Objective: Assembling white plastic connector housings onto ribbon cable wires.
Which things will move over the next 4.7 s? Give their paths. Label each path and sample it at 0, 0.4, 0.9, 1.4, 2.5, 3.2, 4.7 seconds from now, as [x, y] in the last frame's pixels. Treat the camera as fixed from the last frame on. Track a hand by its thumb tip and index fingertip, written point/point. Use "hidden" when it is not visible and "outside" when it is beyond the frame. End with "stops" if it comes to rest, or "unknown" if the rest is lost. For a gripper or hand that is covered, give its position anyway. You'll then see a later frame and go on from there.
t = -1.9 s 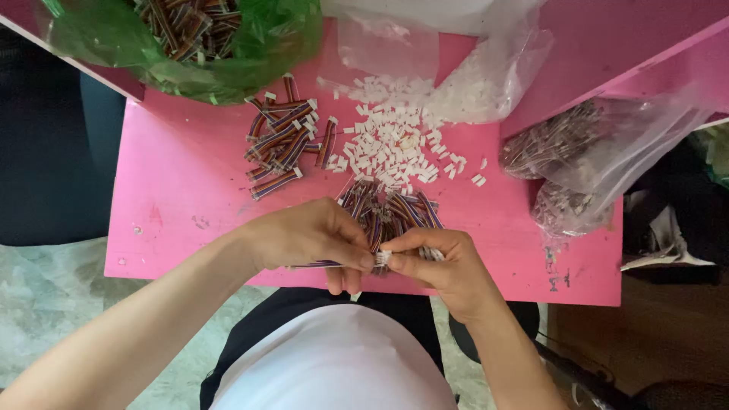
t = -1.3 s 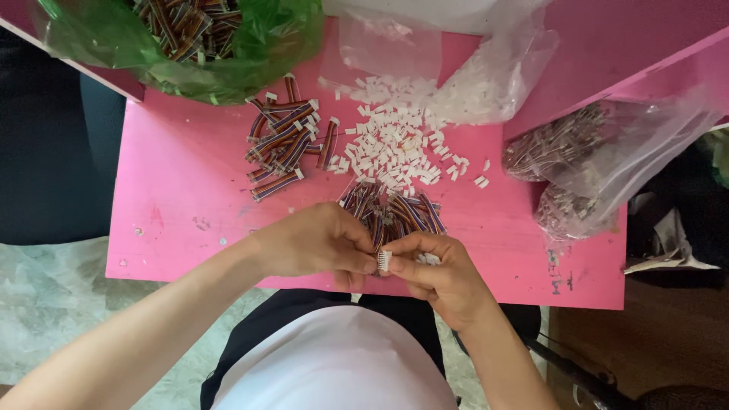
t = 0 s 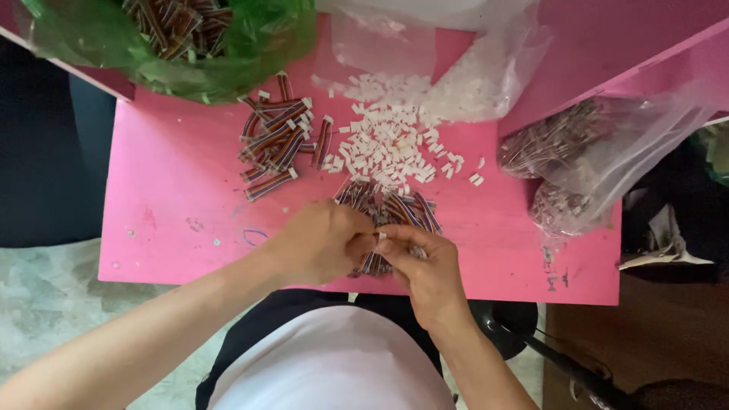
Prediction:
multicolored ribbon cable: [359, 237] [292, 145] stops
white plastic connector housing: [382, 237] [314, 137] stops
multicolored ribbon cable: hidden hidden [416, 230] [400, 236] [357, 272] [360, 261] [373, 258]
handful of white connector housings: [418, 252] hidden hidden hidden [421, 252] hidden [443, 260]
left hand: [365, 245]/[358, 247] [327, 176]/[327, 148] [406, 231]/[416, 236] [403, 207]/[421, 213] [383, 258]/[390, 266] [372, 259]/[379, 266] [391, 261]/[386, 272]
right hand: [380, 246]/[379, 237] [429, 252]/[448, 243] [413, 260]/[417, 268] [393, 268]/[389, 270] [427, 228]/[411, 223] [389, 263]/[385, 269] [416, 260]/[412, 247]

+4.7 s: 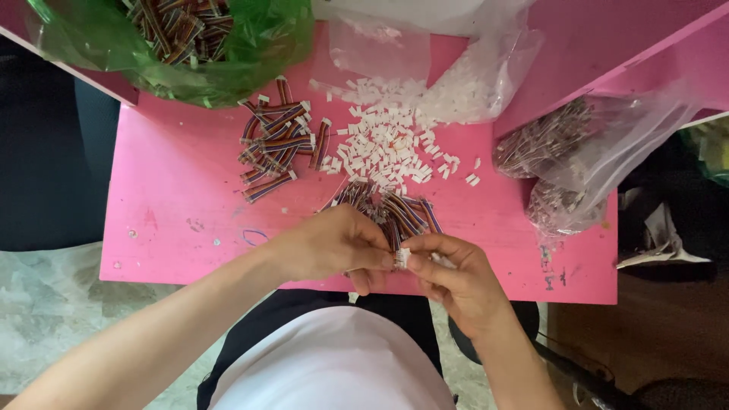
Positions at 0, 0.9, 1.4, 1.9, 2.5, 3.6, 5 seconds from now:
multicolored ribbon cable: [370, 260] [369, 262] [374, 251] [371, 251] [365, 238] [285, 159] [285, 159]
white plastic connector housing: [402, 259] [399, 262] [395, 252] [391, 252] [385, 238] [302, 141] [302, 141]
multicolored ribbon cable: hidden hidden hidden hidden hidden [395, 233] [367, 261]
handful of white connector housings: [440, 261] [437, 263] [427, 259] [422, 261] [413, 248] hidden [422, 257]
left hand: [388, 263]/[384, 273] [385, 265]/[377, 276] [372, 259]/[369, 265] [375, 254]/[366, 257] [372, 242]/[367, 243] [399, 213]/[414, 217] [385, 253]/[389, 262]
right hand: [414, 261]/[409, 249] [407, 268]/[401, 258] [400, 260]/[400, 247] [393, 260]/[392, 247] [388, 246]/[386, 236] [397, 264]/[398, 261] [419, 246]/[405, 235]

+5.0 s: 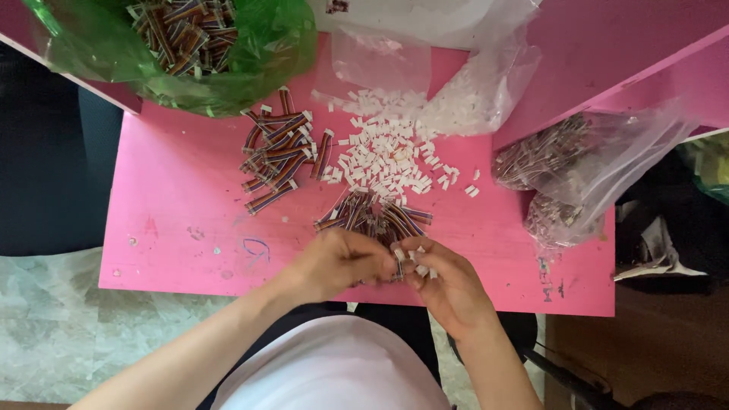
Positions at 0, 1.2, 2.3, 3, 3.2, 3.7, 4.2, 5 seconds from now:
multicolored ribbon cable: [370, 271] [358, 277] [360, 277] [386, 258] [386, 259] [381, 252] [369, 252] [294, 184]
white plastic connector housing: [399, 254] [403, 271] [405, 274] [408, 257] [407, 257] [404, 252] [389, 253] [308, 166]
left hand: [388, 263]/[391, 272] [389, 275]/[384, 289] [389, 277]/[387, 282] [397, 269]/[391, 275] [399, 265]/[391, 272] [382, 263]/[381, 270] [366, 259]/[366, 259] [410, 252]/[414, 257]
right hand: [421, 256]/[407, 244] [420, 275]/[404, 264] [422, 276]/[407, 263] [414, 267]/[410, 254] [407, 268]/[406, 254] [402, 263]/[401, 250] [393, 264]/[387, 253] [411, 261]/[411, 269]

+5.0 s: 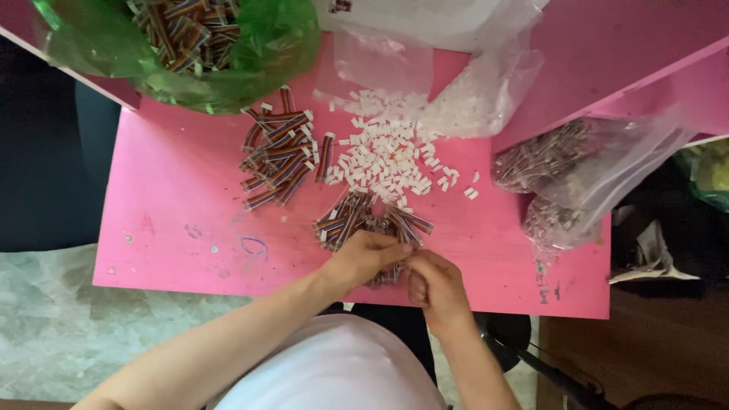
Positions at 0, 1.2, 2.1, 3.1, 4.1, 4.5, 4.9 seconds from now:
multicolored ribbon cable: [404, 245] [373, 260] [373, 271] [374, 275] [390, 254] [380, 257] [376, 254]
white plastic connector housing: hidden [400, 243] [405, 269] [409, 272] [411, 251] [399, 257] [394, 258]
left hand: [411, 252]/[415, 257] [388, 251]/[395, 260] [392, 278]/[398, 288] [395, 280]/[384, 294] [390, 266]/[382, 270] [382, 263]/[377, 272] [382, 257]/[375, 256]
right hand: [412, 261]/[412, 268] [426, 256]/[413, 233] [413, 276]/[396, 265] [426, 272]/[411, 261] [412, 260]/[409, 250] [405, 264]/[400, 253] [396, 263]/[394, 253]

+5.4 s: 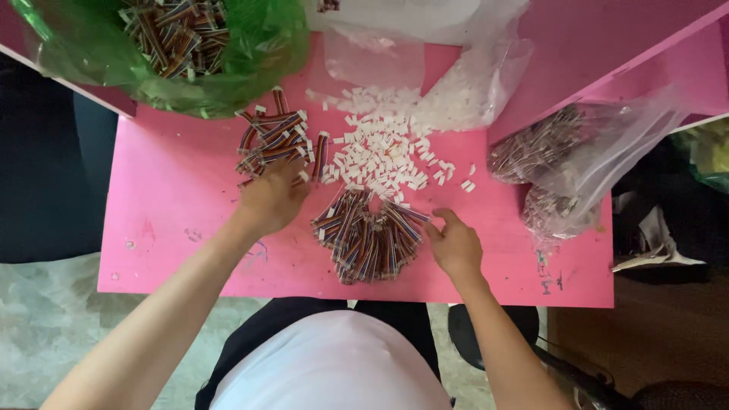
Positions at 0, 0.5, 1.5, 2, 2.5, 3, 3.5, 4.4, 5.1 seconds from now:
multicolored ribbon cable: [282, 180] [280, 195] stops
white plastic connector housing: [303, 177] [303, 201] stops
multicolored ribbon cable: [410, 213] [429, 229] [392, 231] [391, 272] [386, 271] [381, 272] [371, 253] [358, 285] [357, 278]
white plastic connector housing: hidden hidden hidden hidden hidden hidden [401, 237] [403, 272] [408, 270]
left hand: [309, 185]/[299, 161] [372, 249]/[374, 244] [389, 205]/[405, 208] [415, 259]/[419, 268] [413, 249]/[416, 260] [407, 249]/[414, 259] [390, 247]/[403, 250] [387, 282]/[389, 293] [389, 276]/[385, 288]
right hand: [427, 225]/[437, 214] [426, 234]/[434, 232] [397, 264]/[388, 267] [422, 233]/[417, 237] [426, 232]/[412, 229] [422, 234]/[407, 232] [430, 247]/[413, 230] [420, 271]/[406, 262] [426, 270]/[410, 261]

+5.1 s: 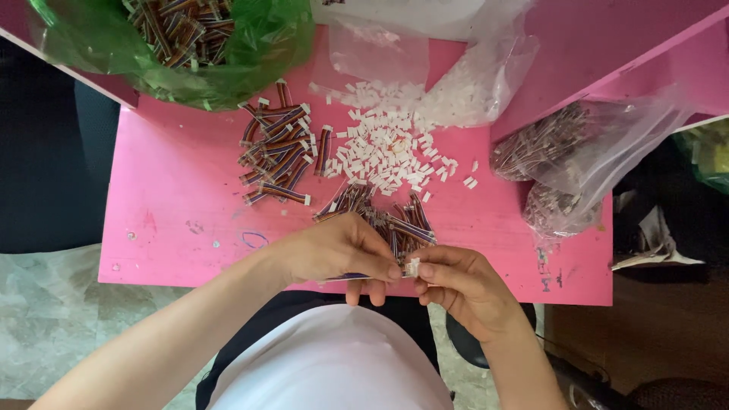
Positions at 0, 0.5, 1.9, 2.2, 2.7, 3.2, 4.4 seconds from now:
multicolored ribbon cable: [362, 276] [364, 273] [385, 249] [386, 250] [374, 245] hidden hidden
white plastic connector housing: [411, 268] [408, 267] [403, 250] [407, 250] [394, 246] hidden hidden
left hand: [393, 274]/[390, 286] [392, 273]/[386, 285] [394, 259]/[384, 256] [385, 260]/[381, 263] [381, 252]/[373, 252] [339, 201]/[335, 169] [407, 229]/[419, 232]
right hand: [430, 268]/[413, 258] [425, 267]/[409, 258] [406, 257]/[403, 250] [408, 257]/[405, 250] [394, 254]/[392, 247] [420, 244]/[440, 235] [409, 261]/[406, 261]

